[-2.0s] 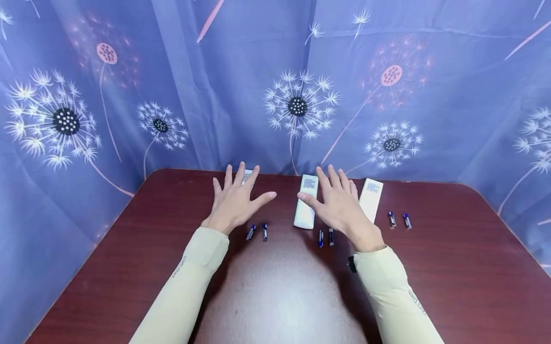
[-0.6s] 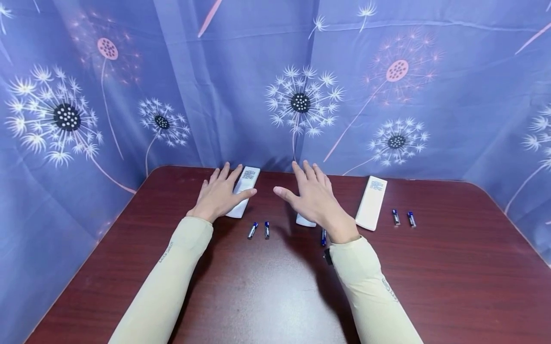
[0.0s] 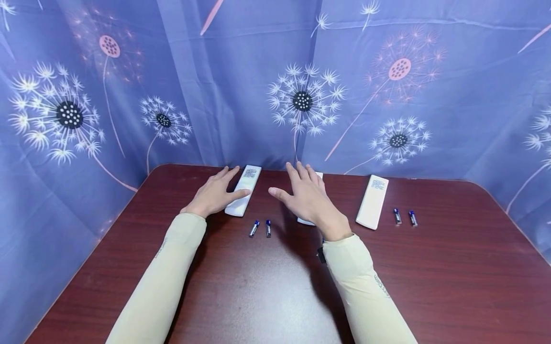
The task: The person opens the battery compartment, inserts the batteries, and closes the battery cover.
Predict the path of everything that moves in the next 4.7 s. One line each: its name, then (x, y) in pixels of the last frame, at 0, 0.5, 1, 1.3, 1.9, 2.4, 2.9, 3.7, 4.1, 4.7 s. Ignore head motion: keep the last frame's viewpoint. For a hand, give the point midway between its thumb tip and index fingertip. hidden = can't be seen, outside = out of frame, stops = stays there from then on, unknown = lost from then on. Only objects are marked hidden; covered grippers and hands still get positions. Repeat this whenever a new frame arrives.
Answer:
right hand: (282, 175) (279, 176) (279, 176) (278, 177) (273, 179) (270, 181) (271, 181) (270, 181) (266, 180) (264, 178)

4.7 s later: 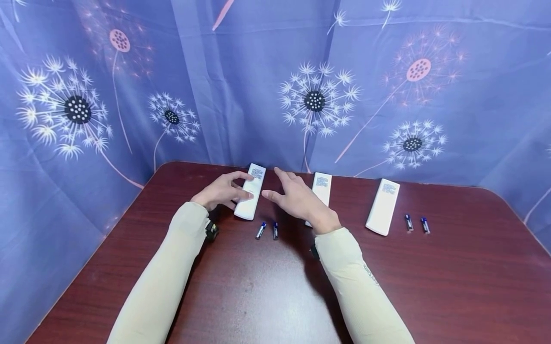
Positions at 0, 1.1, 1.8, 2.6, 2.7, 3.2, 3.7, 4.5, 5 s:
white remote control: (251, 191) (257, 189) (255, 182) (255, 183) (256, 182) (260, 179) (261, 176) (260, 172) (264, 173)
white battery cover: hidden (255, 203) (255, 196) (253, 200) (255, 199) (260, 197) (261, 193) (261, 191) (266, 192)
left hand: (256, 188) (261, 181) (258, 172) (259, 169) (259, 167) (260, 161) (258, 157) (256, 150) (261, 151)
right hand: (272, 179) (285, 175) (287, 174) (284, 172) (282, 172) (272, 177) (268, 181) (266, 184) (269, 187)

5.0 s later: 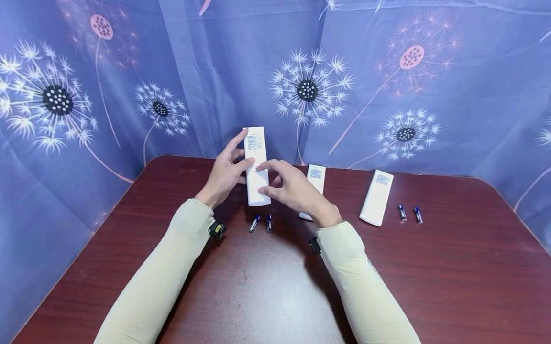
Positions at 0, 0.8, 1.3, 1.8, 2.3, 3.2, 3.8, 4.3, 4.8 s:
right hand: (262, 180) (264, 178) (265, 179) (263, 176) (264, 178) (266, 179) (265, 177) (265, 172) (266, 169)

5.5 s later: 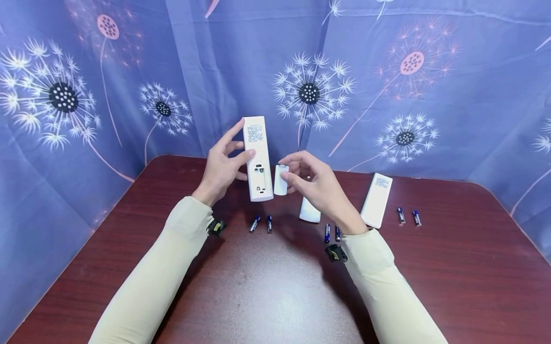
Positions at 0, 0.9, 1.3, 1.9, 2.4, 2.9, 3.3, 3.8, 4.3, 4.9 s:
white battery cover: (281, 180) (313, 198) (316, 203) (307, 231) (305, 248) (309, 263) (309, 270) (310, 273) stops
right hand: (284, 170) (314, 190) (316, 196) (310, 221) (307, 239) (310, 254) (309, 259) (309, 263) (309, 264) (305, 253)

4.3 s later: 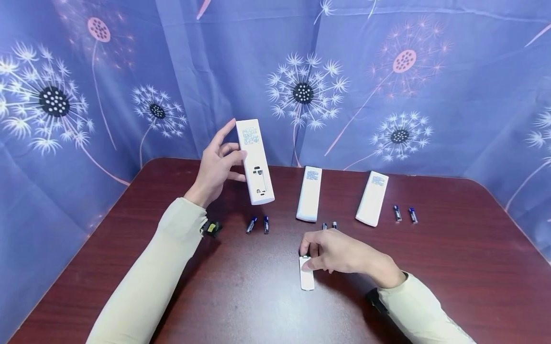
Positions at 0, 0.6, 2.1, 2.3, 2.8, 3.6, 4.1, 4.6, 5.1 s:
white remote control: (255, 162) (254, 162) (246, 161) stops
right hand: (306, 264) (301, 253) (269, 223) (268, 221) (268, 223) (269, 225) (270, 224) (272, 228) (278, 221)

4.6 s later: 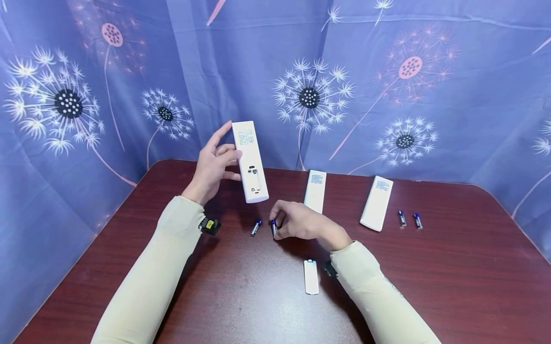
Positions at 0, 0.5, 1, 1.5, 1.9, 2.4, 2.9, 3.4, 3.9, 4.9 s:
white remote control: (250, 161) (250, 162) (254, 163) (262, 166) (267, 169) (269, 171) (271, 171) (272, 172) (275, 173) (277, 173)
blue and silver battery: (274, 228) (280, 228) (285, 200) (290, 187) (282, 187) (278, 188) (276, 190) stops
left hand: (239, 137) (239, 138) (244, 138) (251, 140) (258, 142) (261, 143) (262, 143) (263, 144) (267, 145) (268, 144)
right hand: (276, 230) (283, 224) (290, 196) (296, 183) (287, 184) (283, 185) (281, 185) (279, 188) (278, 187) (286, 170)

